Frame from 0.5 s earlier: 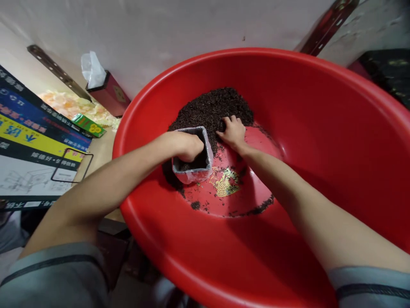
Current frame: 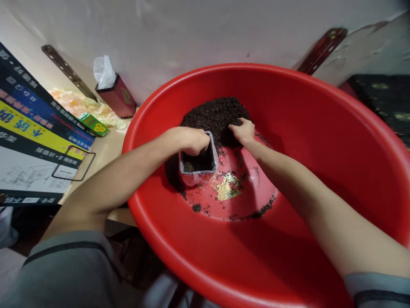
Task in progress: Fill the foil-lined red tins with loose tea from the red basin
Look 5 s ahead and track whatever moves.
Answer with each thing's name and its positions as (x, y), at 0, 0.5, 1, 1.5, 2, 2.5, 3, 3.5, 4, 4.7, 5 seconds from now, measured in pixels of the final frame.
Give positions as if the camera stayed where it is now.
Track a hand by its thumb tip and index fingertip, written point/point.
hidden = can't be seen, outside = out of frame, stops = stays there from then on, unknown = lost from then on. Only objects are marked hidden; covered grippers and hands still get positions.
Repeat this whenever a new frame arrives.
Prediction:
dark loose tea leaves: (215, 117) (227, 112) (212, 122) (212, 118) (212, 118) (212, 118) (212, 118) (226, 121) (207, 121) (193, 132) (207, 116)
left hand: (192, 154)/(197, 160) (175, 123)/(182, 128) (174, 127)/(180, 128) (174, 129)/(180, 130) (197, 165)/(201, 169) (198, 166)/(199, 167) (197, 166)/(200, 160) (200, 137)/(204, 142) (179, 125)/(186, 126) (179, 131)/(186, 132) (177, 130)/(187, 129)
right hand: (229, 125)/(234, 121) (214, 103)/(219, 104) (188, 112)/(200, 112) (195, 106)/(196, 120) (234, 121)/(238, 119) (220, 139)/(238, 122) (232, 132)/(230, 122) (223, 120)/(226, 114) (198, 100)/(209, 103) (184, 111)/(194, 123) (176, 135)/(183, 140)

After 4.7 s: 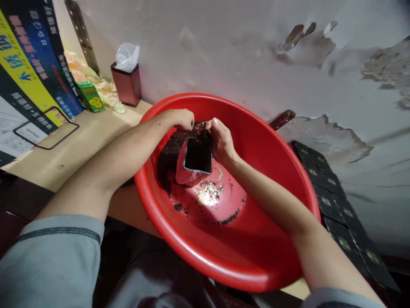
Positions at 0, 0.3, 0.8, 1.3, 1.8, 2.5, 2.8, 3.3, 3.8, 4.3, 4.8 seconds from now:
dark loose tea leaves: (204, 137) (218, 129) (218, 129) (218, 129) (218, 129) (218, 129) (218, 129) (221, 132) (208, 140) (204, 140) (204, 134)
left hand: (185, 133)/(188, 137) (184, 132)/(189, 134) (194, 133)/(198, 135) (195, 164)/(196, 173) (191, 167)/(191, 173) (198, 150)/(204, 160) (199, 125)/(206, 128) (182, 124)/(190, 124) (179, 125)/(185, 128) (180, 124)/(185, 127) (197, 120)/(200, 122)
right hand: (212, 118)/(207, 130) (197, 133)/(193, 140) (204, 142)/(199, 140) (212, 162)/(230, 152) (216, 150)/(228, 143) (224, 147)/(227, 144) (223, 143)/(226, 142) (214, 121)/(217, 127) (207, 126)/(205, 131) (204, 134)/(208, 135) (197, 153)/(202, 153)

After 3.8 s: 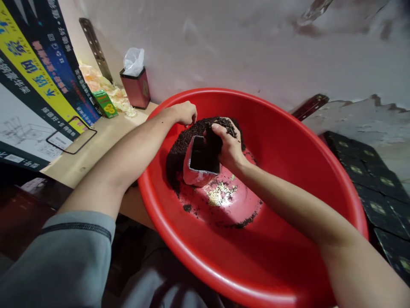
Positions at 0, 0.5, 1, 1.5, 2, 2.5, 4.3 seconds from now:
left hand: (186, 124)/(193, 126) (186, 123)/(193, 125) (204, 117)/(208, 118) (206, 154)/(207, 157) (199, 153)/(201, 153) (201, 165)/(198, 165) (196, 115)/(191, 117)
right hand: (212, 123)/(212, 128) (207, 132)/(215, 132) (203, 152)/(210, 152) (231, 159)/(237, 160) (241, 139)/(247, 148) (247, 149)/(254, 157) unknown

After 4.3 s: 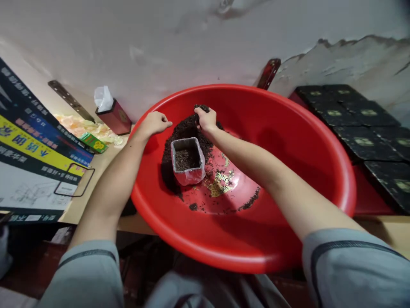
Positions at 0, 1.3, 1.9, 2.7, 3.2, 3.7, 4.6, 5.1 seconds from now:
dark loose tea leaves: hidden (184, 129) (184, 129) (184, 129) (192, 122) (189, 133) (225, 129) (225, 129)
left hand: (170, 125)/(167, 128) (167, 133)/(165, 135) (173, 139)/(173, 138) (173, 144)/(174, 145) (172, 146)/(172, 147) (171, 145)/(171, 147) (195, 177)/(191, 151) (188, 170)/(189, 161)

